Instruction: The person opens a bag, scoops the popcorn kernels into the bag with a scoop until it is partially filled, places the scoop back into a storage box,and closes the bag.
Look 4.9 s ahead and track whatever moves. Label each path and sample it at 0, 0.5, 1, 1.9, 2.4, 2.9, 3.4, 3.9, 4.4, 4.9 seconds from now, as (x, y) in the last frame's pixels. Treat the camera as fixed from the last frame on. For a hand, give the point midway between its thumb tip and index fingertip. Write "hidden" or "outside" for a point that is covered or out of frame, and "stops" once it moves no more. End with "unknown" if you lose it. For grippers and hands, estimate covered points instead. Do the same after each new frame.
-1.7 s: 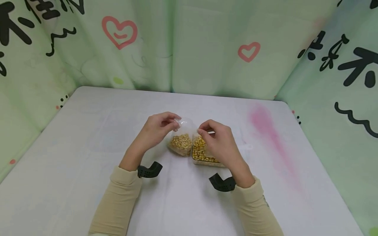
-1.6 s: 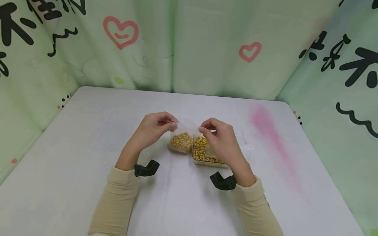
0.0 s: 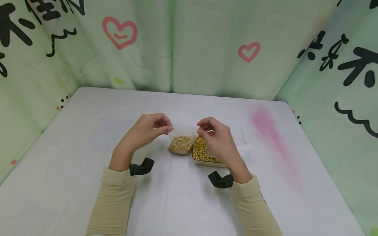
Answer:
left hand: (177, 129) (176, 130) (179, 131) (182, 132) (185, 134) (188, 135) (189, 135) (187, 134) (185, 132) (177, 130)
right hand: (202, 129) (202, 129) (200, 130) (196, 131) (194, 132) (193, 132) (193, 133) (193, 134) (202, 133) (202, 133)

